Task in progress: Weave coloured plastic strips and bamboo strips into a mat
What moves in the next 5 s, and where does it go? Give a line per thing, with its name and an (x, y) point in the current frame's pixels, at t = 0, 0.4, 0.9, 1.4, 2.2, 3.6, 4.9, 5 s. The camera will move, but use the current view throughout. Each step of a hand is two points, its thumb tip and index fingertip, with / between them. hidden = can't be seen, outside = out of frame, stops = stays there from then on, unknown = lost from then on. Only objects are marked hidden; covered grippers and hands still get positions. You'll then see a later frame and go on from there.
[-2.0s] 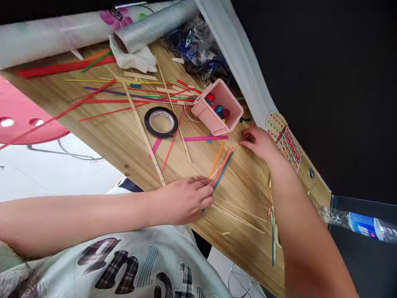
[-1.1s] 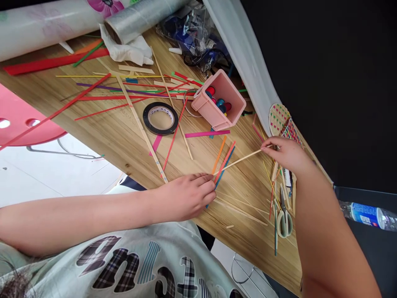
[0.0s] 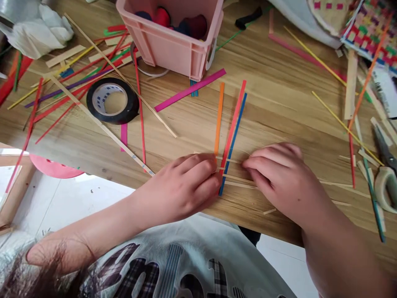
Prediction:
thin bamboo strip: (267, 169) (260, 169) (257, 170) (261, 167) (260, 166) (265, 170) stops
thin bamboo strip: hidden hidden hidden hidden hidden (268, 187) (277, 181) (278, 181)
left hand: (214, 192)/(216, 181) (211, 192)/(217, 184) (208, 190)/(210, 166) (213, 189)/(218, 161) (199, 176)/(204, 168) (198, 171)/(205, 164) (202, 176)/(212, 170) (202, 177)/(213, 169)
right hand: (253, 167)/(245, 171) (248, 170)/(237, 170) (234, 187)/(232, 175) (238, 183)/(235, 174) (243, 179)/(238, 179) (300, 158)/(293, 145) (244, 182)/(244, 174) (244, 183)/(242, 174)

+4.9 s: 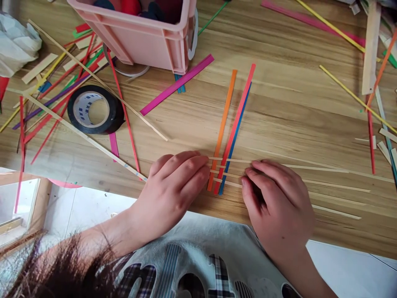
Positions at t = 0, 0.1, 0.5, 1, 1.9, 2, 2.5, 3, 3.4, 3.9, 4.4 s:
thin bamboo strip: (267, 164) (267, 164) (270, 166) (281, 170) (281, 170) (288, 176) (285, 172) (289, 169) (280, 173) (276, 176) (280, 180)
thin bamboo strip: (282, 179) (283, 179) (285, 180) (288, 178) (302, 193) (300, 196) (293, 182) (296, 179) (288, 177) (287, 182) (288, 187)
thin bamboo strip: (280, 187) (281, 187) (283, 186) (292, 187) (298, 190) (293, 192) (288, 186) (290, 181) (286, 181) (285, 188) (286, 191)
thin bamboo strip: (276, 196) (277, 196) (278, 196) (281, 198) (287, 203) (287, 207) (284, 201) (286, 198) (283, 198) (281, 192) (284, 198)
left hand: (200, 179)/(210, 171) (200, 180)/(210, 170) (199, 182)/(212, 172) (218, 206)/(229, 183) (211, 208)/(230, 192) (203, 194)/(219, 184) (212, 188)/(220, 164) (214, 189)/(221, 163) (193, 176)/(200, 172) (199, 168)/(206, 170) (201, 174)/(206, 172)
right hand: (246, 180)/(245, 172) (246, 181)/(243, 172) (245, 180)/(244, 172) (244, 181)/(240, 165) (253, 187)/(258, 177) (241, 189)/(249, 177) (226, 186)/(229, 159) (226, 185)/(229, 157) (249, 187)/(248, 184) (257, 185)/(242, 185) (251, 189)/(248, 190)

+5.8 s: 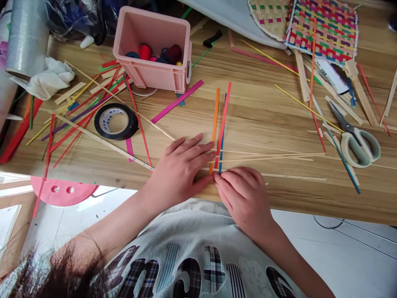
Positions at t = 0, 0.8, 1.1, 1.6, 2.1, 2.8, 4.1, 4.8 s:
left hand: (211, 174)/(216, 157) (210, 175)/(217, 156) (207, 174)/(217, 156) (205, 171)/(216, 157) (206, 171)/(216, 159) (207, 172)/(216, 157) (217, 196)/(224, 183) (219, 193)/(222, 183)
right hand: (220, 182)/(214, 176) (224, 182)/(221, 180) (223, 180)/(220, 182) (218, 181)/(220, 180) (219, 176)/(219, 179) (224, 177)/(223, 180) (254, 181)/(254, 171) (252, 181)/(249, 176)

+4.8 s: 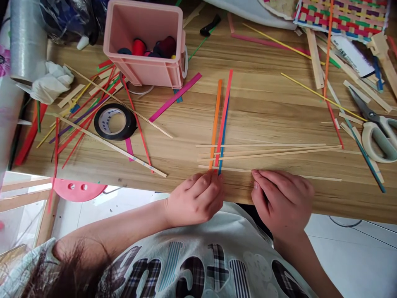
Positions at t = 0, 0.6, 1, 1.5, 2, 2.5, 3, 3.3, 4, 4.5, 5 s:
thin bamboo strip: (266, 154) (266, 154) (266, 155) (270, 167) (267, 166) (268, 164) stops
right hand: (256, 180)/(252, 174) (259, 182)/(255, 174) (228, 178)/(225, 159) (230, 178)/(223, 161) (228, 177)/(219, 162) (227, 177)/(220, 162) (237, 176)/(230, 164) (239, 177)/(231, 163) (239, 178)/(232, 163) (236, 177)/(230, 161) (233, 178)/(223, 163)

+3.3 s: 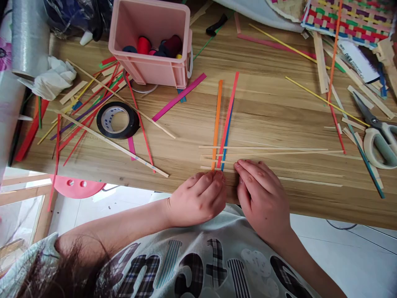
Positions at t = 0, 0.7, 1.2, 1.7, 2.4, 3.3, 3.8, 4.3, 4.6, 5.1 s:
left hand: (221, 192)/(223, 182) (222, 192)/(225, 180) (222, 192)/(225, 181) (221, 194)/(225, 181) (219, 175)/(228, 160) (218, 175)/(224, 161) (202, 167)/(208, 160) (204, 169)/(210, 165) (204, 168)/(211, 164) (205, 165)/(210, 164)
right hand: (241, 179)/(234, 164) (241, 179)/(235, 165) (238, 179)/(233, 162) (235, 179)/(226, 164) (234, 179)/(224, 166) (234, 179)/(225, 166) (241, 176)/(233, 164) (242, 173)/(234, 167) (242, 172)/(233, 167) (244, 169)/(234, 167)

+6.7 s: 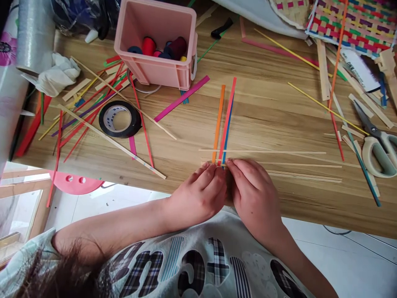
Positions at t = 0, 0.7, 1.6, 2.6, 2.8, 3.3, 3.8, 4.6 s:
thin bamboo strip: (262, 151) (262, 151) (262, 151) (262, 151) (260, 151) (263, 155) (261, 159) (266, 164)
right hand: (234, 175)/(225, 162) (237, 177)/(228, 162) (236, 178)/(225, 163) (248, 182)/(234, 170) (253, 174)/(243, 158) (239, 155)/(227, 155) (244, 158)/(227, 158) (243, 160)/(227, 160)

